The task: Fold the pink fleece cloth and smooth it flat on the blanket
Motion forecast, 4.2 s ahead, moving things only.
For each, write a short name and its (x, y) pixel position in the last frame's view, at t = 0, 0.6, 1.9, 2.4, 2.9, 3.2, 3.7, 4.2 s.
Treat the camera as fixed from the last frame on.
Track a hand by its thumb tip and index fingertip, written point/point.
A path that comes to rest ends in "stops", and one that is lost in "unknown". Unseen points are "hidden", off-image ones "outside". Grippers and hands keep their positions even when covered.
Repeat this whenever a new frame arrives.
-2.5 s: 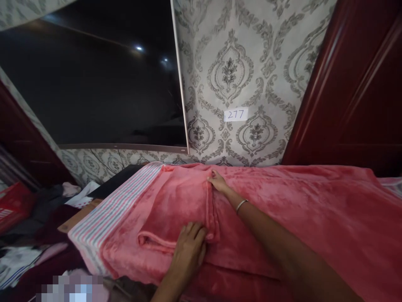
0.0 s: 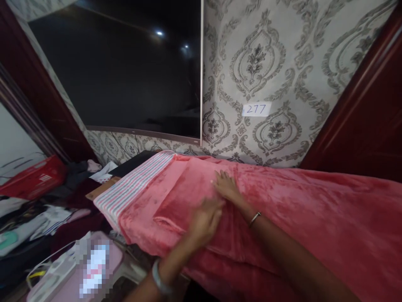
pink fleece cloth: (242, 210) (242, 210) (242, 210) (242, 210) (242, 210) (242, 210) (255, 198) (256, 196)
left hand: (219, 209)/(225, 199) (198, 185)/(195, 175) (201, 163)/(198, 160) (195, 197)/(194, 183) (217, 184)/(215, 173) (255, 200)/(254, 187) (255, 206)/(256, 192) (252, 195)/(251, 187)
right hand: (213, 181)/(217, 172) (210, 184)/(213, 174) (216, 174)/(221, 168) (211, 203)/(215, 188) (314, 226)/(307, 212) outside outside outside

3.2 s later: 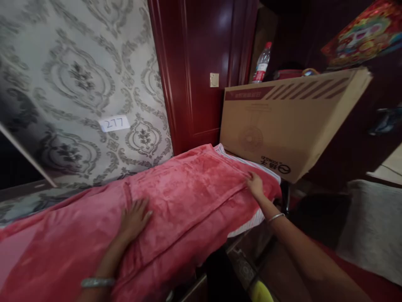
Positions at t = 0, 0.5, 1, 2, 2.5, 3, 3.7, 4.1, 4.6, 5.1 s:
pink fleece cloth: (151, 206) (153, 207) (149, 206) (144, 226) (138, 228) (134, 232) (135, 231) stops
left hand: (148, 212)/(146, 200) (151, 215)/(149, 202) (139, 211)/(140, 203) (151, 189)/(152, 192) (152, 181)/(150, 171) unknown
right hand: (246, 178)/(245, 171) (243, 179)/(246, 179) (238, 170)/(238, 169) (182, 216)/(178, 217) (179, 223)/(168, 223) (171, 236)/(153, 235) (168, 231)/(160, 225) (188, 215)/(186, 200) (184, 187)/(182, 179) (167, 172)/(168, 170)

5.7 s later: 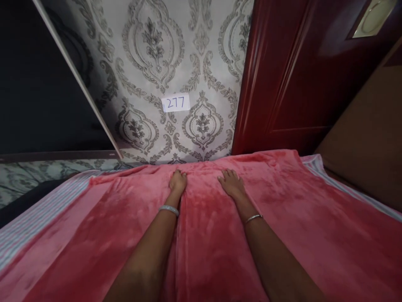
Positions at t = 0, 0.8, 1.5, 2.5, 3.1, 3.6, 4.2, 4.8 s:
pink fleece cloth: (179, 226) (179, 226) (179, 226) (179, 226) (179, 226) (179, 226) (179, 226) (170, 234)
left hand: (184, 173)/(181, 172) (207, 187)/(197, 176) (217, 232)/(209, 204) (202, 298)/(214, 274) outside/(206, 288) (211, 250)/(205, 219) (83, 238)/(84, 232) (52, 267)/(57, 260)
right hand: (220, 176)/(222, 171) (221, 175)/(224, 169) (231, 211)/(230, 195) (242, 239)/(236, 223) (239, 239)/(234, 221) (222, 217)/(224, 200) stops

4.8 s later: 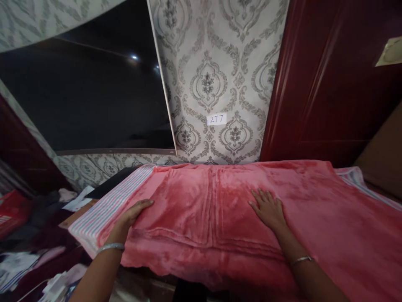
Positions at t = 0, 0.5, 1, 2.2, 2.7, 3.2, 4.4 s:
pink fleece cloth: (210, 206) (232, 205) (239, 205) (250, 205) (219, 220) (216, 217) (228, 210)
left hand: (154, 202)/(151, 202) (234, 176)/(230, 174) (212, 187)/(210, 186) (229, 220)/(225, 211) (167, 204)/(170, 208) (182, 216)/(173, 210) (187, 210)/(180, 199)

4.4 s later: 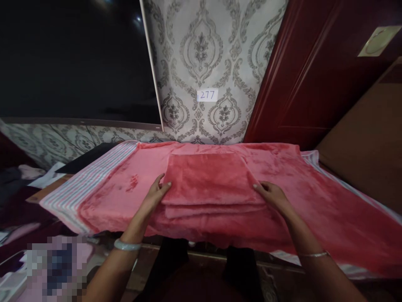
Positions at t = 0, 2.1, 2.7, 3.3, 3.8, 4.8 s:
right hand: (254, 185)/(256, 189) (242, 163)/(246, 158) (247, 170)/(245, 168) (249, 182)/(252, 178) (252, 195)/(250, 188) (215, 167)/(218, 161)

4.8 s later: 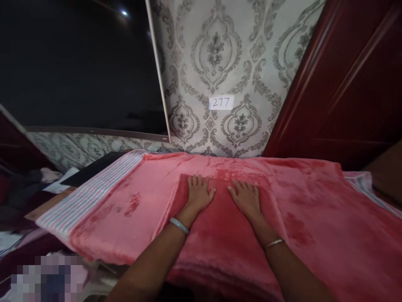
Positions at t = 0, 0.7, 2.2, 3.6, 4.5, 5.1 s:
left hand: (214, 189)/(207, 177) (197, 181)/(192, 177) (219, 222)/(217, 202) (217, 273)/(222, 239) (176, 167)/(182, 164) (174, 164)/(182, 165)
right hand: (230, 187)/(233, 180) (232, 187)/(233, 180) (223, 218)/(222, 201) (229, 260)/(226, 232) (284, 184)/(266, 175) (283, 184)/(266, 175)

